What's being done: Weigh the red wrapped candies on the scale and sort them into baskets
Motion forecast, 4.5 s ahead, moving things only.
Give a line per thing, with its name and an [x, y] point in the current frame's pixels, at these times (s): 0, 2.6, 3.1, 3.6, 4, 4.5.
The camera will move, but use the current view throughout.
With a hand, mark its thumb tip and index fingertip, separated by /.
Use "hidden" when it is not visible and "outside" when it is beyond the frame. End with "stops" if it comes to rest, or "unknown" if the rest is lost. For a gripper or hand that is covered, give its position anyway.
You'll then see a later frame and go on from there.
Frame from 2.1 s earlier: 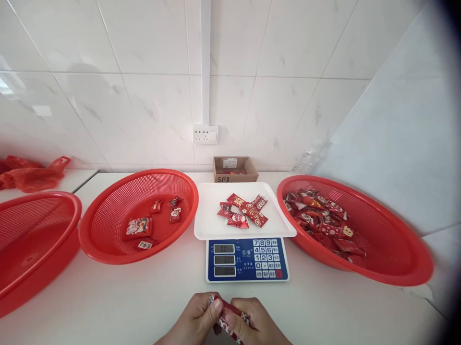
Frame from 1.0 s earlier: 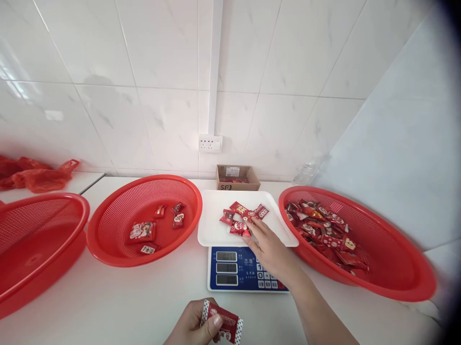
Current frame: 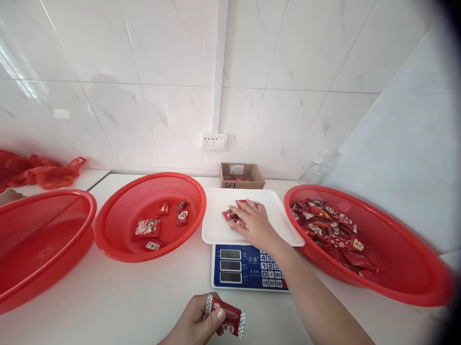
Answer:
red plastic basket: [151, 216] outside [14, 256] stops
small dark red candy: [229, 215] [229, 215] [229, 215] [229, 215] [241, 220] hidden
left hand: [225, 305]/[230, 325] [112, 205]/[111, 185] [132, 223]/[137, 205] [232, 232]/[232, 208] [245, 223]/[243, 218] [217, 205]/[216, 189]

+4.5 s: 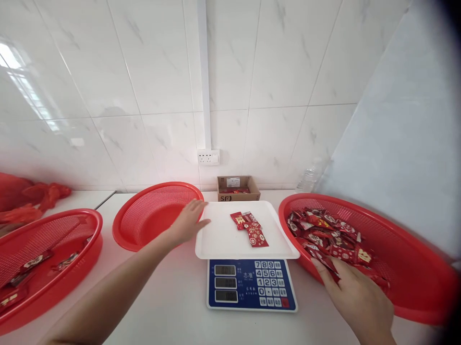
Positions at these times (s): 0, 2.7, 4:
left hand: [209, 219]/[209, 204] [196, 265]/[199, 262] [194, 267]/[200, 263]

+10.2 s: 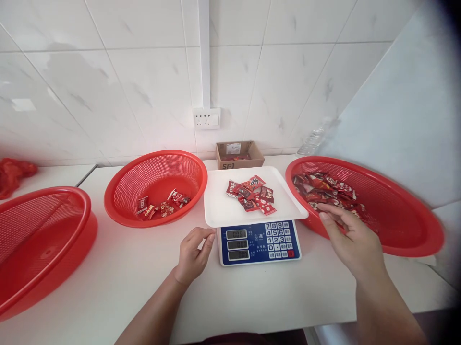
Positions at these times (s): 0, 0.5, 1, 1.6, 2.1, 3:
red candy with round white logo: [266, 193] [266, 193] [263, 194] [271, 188] [291, 182] hidden
right hand: [322, 213]/[318, 206] [284, 204]/[276, 196] [272, 199]/[257, 192] [276, 186]/[267, 182] [301, 181]/[297, 171] [267, 188]/[262, 182]

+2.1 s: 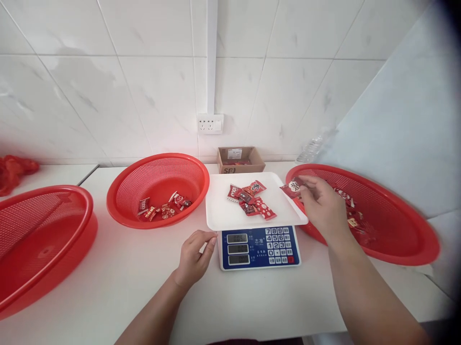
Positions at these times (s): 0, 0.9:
right hand: [302, 188]/[297, 177] [268, 193]/[264, 187]

